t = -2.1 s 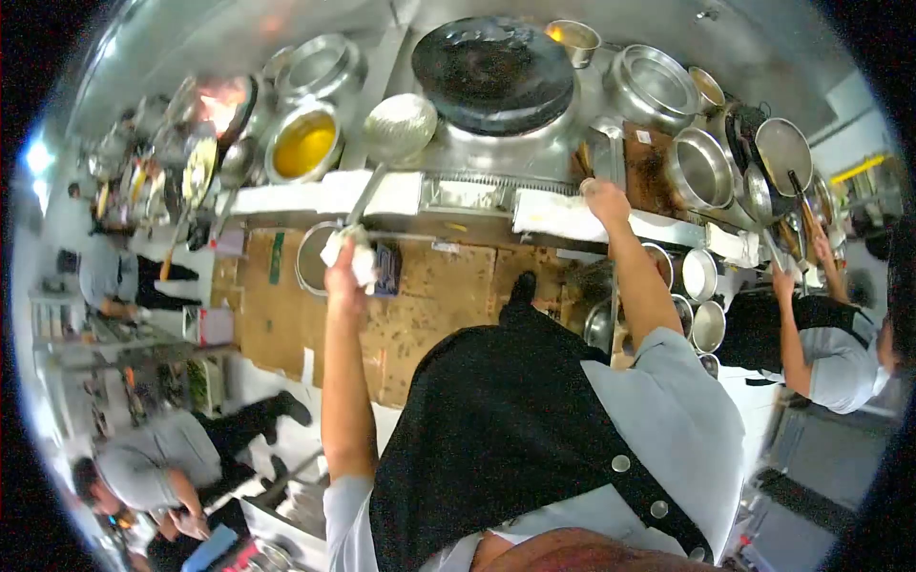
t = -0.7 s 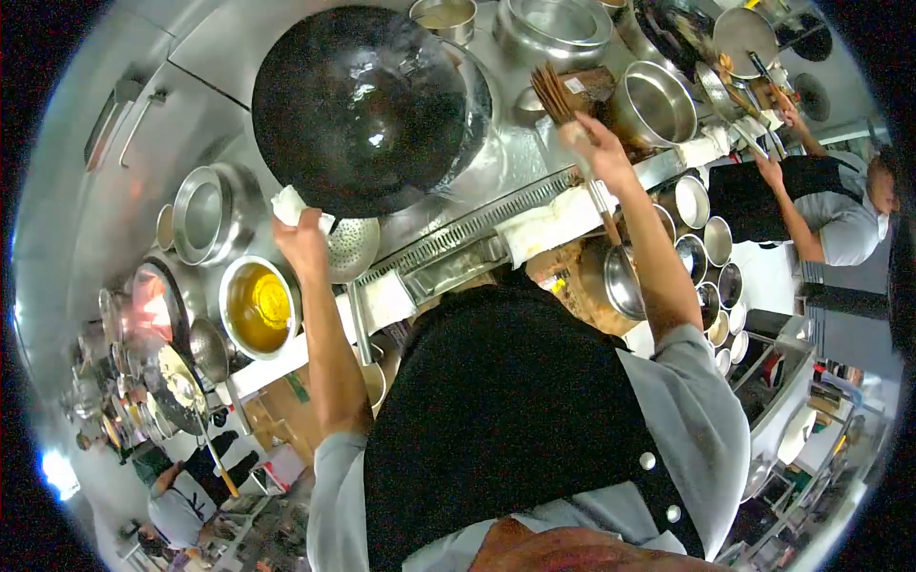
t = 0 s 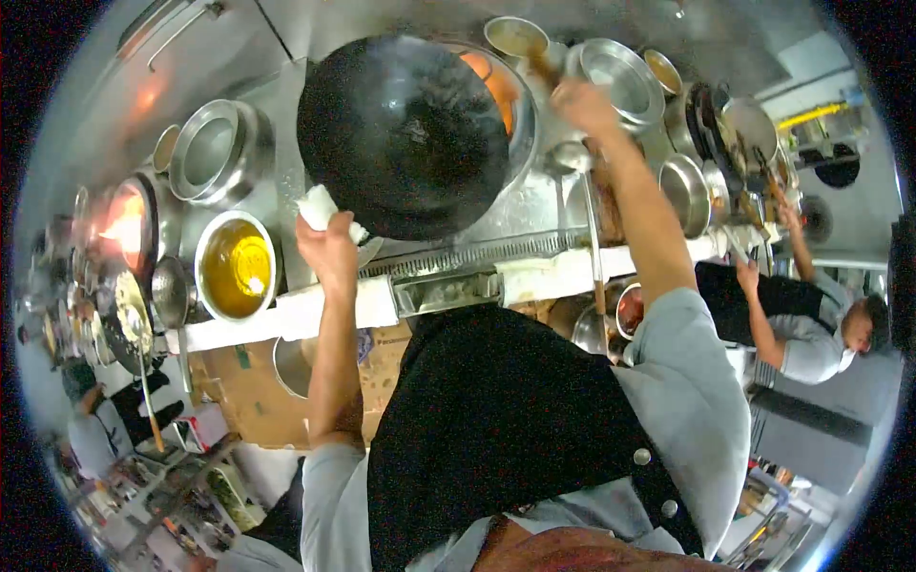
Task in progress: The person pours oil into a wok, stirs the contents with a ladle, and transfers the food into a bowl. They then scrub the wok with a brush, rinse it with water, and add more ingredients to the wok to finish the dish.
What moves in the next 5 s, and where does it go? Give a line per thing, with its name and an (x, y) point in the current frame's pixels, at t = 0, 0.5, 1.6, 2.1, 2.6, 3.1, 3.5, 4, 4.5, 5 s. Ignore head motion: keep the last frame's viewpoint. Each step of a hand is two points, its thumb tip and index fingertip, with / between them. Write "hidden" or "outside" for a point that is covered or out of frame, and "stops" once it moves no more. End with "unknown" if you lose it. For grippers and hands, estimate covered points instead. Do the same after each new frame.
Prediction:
large black wok: (404, 137) (434, 114) (428, 122) stops
folded white cloth: (325, 212) (411, 225) (388, 348) (440, 411) (434, 492) outside outside outside (393, 540) (386, 388)
bamboo wok brush: (548, 74) (383, 173) (546, 219) (550, 244) stops
small steel bowl: hidden hidden hidden hidden outside outside outside outside (415, 518) (459, 168)
portion of fried meat pieces: hidden hidden hidden hidden outside outside outside outside (416, 524) (453, 190)
left hand: (343, 209)/(328, 204) (398, 204)/(420, 217) (396, 347)/(395, 337) (461, 410)/(444, 398) (443, 494)/(429, 494) outside outside outside (410, 539)/(391, 529) (398, 386)/(378, 369)
right hand: (554, 98)/(558, 89) (415, 180)/(409, 170) (546, 240)/(552, 231) (470, 356)/(460, 345) (513, 359)/(515, 354) (457, 431)/(463, 424) (449, 458)/(461, 452) (427, 506)/(424, 494) (424, 512)/(413, 498) (483, 167)/(481, 118)

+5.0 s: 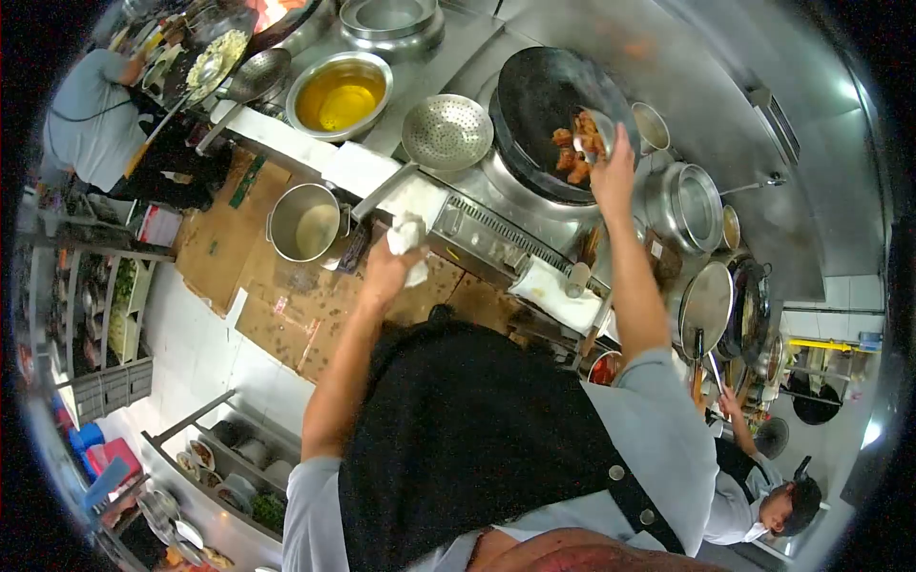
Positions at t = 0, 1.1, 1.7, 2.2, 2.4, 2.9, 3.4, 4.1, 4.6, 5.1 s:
large black wok: (567, 122) (562, 124) (553, 123) (555, 123) (566, 123) (570, 124) (542, 147) (557, 135) (557, 136) (550, 218)
folded white cloth: (409, 243) (508, 161) (501, 163) (501, 167) (510, 165) (516, 157) (469, 211) (500, 172) (488, 143) (452, 193)
small steel bowl: (594, 137) (561, 155) (554, 153) (556, 150) (562, 115) (602, 152) (590, 123) (574, 152) (621, 155) (568, 210)
portion of fried meat pieces: (577, 149) (571, 95) (575, 101) (572, 100) (576, 102) (573, 115) (602, 81) (582, 103) (567, 103) (559, 206)
left hand: (424, 247)/(416, 224) (520, 158)/(518, 158) (513, 160)/(514, 162) (513, 160)/(513, 166) (520, 164)/(518, 165) (528, 154)/(526, 156) (473, 208)/(479, 213) (513, 170)/(513, 173) (500, 143)/(500, 149) (461, 200)/(470, 191)
right hand: (605, 152)/(626, 123) (588, 177)/(577, 138) (575, 174)/(573, 131) (577, 170)/(575, 128) (582, 133)/(581, 99) (615, 178)/(623, 143) (605, 149)/(612, 116) (595, 174)/(595, 131) (629, 176)/(655, 168) (560, 223)/(560, 216)

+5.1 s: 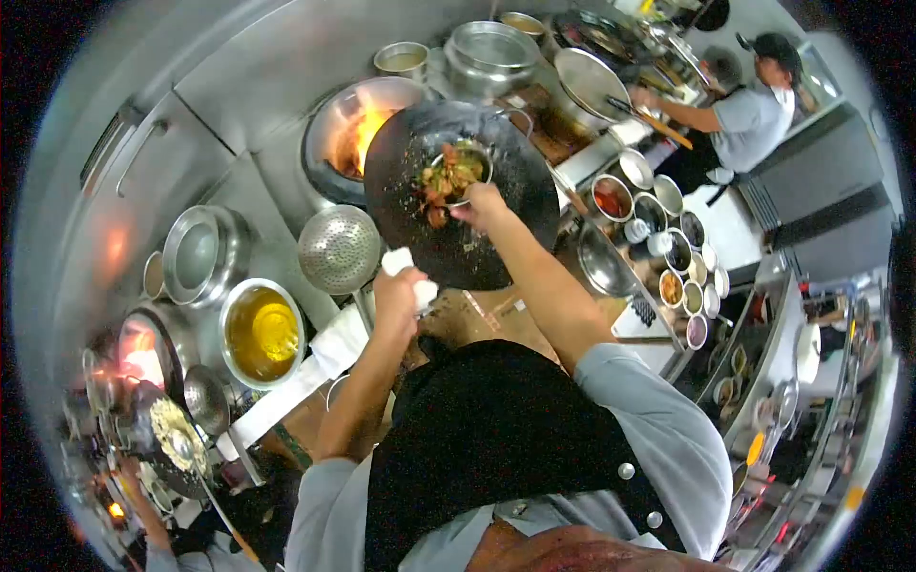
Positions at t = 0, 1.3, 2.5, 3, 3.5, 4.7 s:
large black wok: (461, 194) (626, 495) (673, 543) (681, 552) (689, 553) (716, 546)
folded white cloth: (409, 276) (578, 483) (637, 550) (651, 553) (665, 546) (708, 530)
small steel bowl: (458, 174) (633, 489) (670, 569) outside outside (709, 544)
portion of fried meat pieces: (451, 180) (648, 507) outside outside stops
left hand: (420, 271)/(414, 259) (585, 487)/(583, 483) (640, 552)/(641, 546) (654, 556)/(655, 549) (667, 550)/(669, 544) (709, 534)/(709, 530)
right hand: (466, 186)/(459, 183) (624, 504)/(625, 495) outside outside outside (703, 554)/(720, 544)

